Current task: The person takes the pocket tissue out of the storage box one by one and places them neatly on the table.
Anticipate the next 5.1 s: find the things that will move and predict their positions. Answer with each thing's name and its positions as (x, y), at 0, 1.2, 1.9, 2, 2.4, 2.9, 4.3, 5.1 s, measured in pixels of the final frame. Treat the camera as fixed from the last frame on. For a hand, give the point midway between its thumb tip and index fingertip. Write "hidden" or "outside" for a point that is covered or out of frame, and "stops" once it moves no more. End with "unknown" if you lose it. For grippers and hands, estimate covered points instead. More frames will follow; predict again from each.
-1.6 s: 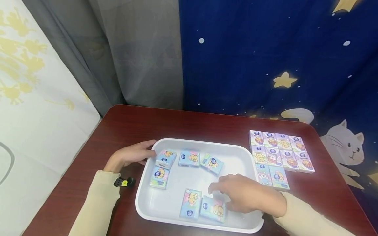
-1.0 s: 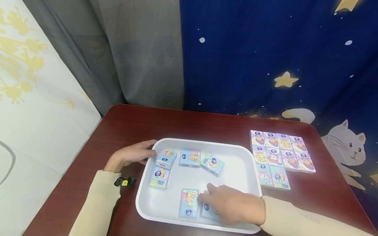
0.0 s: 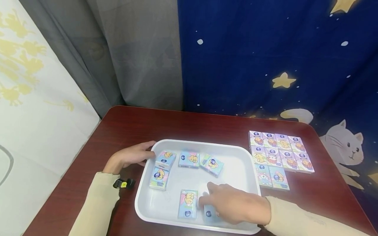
light blue pocket tissue pack: (212, 213) (240, 176) (265, 171) (268, 171) (281, 174) (295, 177) stops
right hand: (206, 211) (232, 172) (259, 163) (262, 163) (277, 166) (293, 170) (297, 177) (278, 164)

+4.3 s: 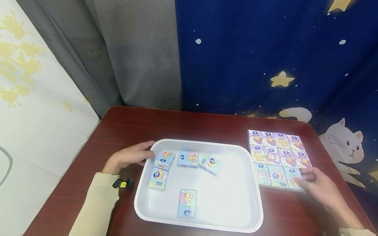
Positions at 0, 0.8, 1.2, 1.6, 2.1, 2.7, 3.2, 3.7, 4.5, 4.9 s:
light blue pocket tissue pack: (187, 204) (187, 204) (187, 204) (187, 204) (187, 207) (188, 208) (196, 204) (204, 191) (245, 168) (269, 168)
right hand: (296, 175) (277, 162) (245, 163) (207, 183) (184, 207) (182, 209) (189, 209) (197, 190) (237, 166) (261, 160)

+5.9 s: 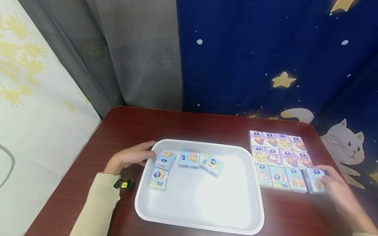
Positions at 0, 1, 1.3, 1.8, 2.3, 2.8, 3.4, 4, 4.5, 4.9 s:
blue-green pocket tissue pack: (212, 165) (212, 165) (212, 165) (212, 165) (212, 165) (211, 166) (211, 168) (213, 173) (225, 173) (245, 174)
right hand: (317, 173) (316, 179) (313, 174) (266, 162) (229, 161) (209, 166) (204, 171) (208, 177) (221, 174) (233, 168)

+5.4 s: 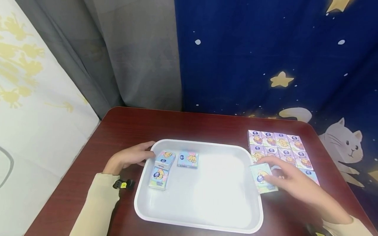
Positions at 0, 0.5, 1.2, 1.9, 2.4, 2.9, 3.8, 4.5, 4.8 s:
blue-green pocket tissue pack: (264, 178) (271, 195) (268, 198) (267, 199) stops
left hand: (156, 152) (156, 152) (153, 152) (152, 153) (152, 153) (147, 152) stops
right hand: (257, 169) (269, 187) (267, 193) (266, 191) (242, 164) (203, 157) (158, 161) stops

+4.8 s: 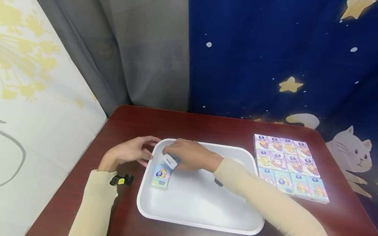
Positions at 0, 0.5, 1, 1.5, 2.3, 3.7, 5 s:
light blue pocket tissue pack: (172, 160) (185, 158) (211, 162) (247, 168) (291, 197) (291, 208) (291, 208)
right hand: (165, 162) (175, 159) (199, 162) (236, 164) (286, 189) (281, 185) (188, 159)

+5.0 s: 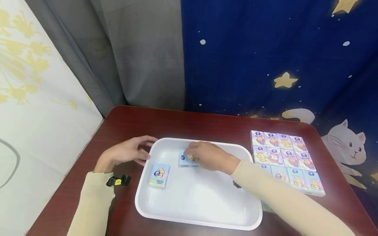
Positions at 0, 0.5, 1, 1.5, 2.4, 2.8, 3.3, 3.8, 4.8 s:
light blue pocket tissue pack: (189, 159) (189, 165) (196, 169) (226, 164) (303, 194) (311, 205) (308, 204) (306, 200) (306, 200)
right hand: (186, 158) (182, 163) (190, 166) (220, 159) (300, 189) (308, 200) (309, 203) (297, 188) (192, 162)

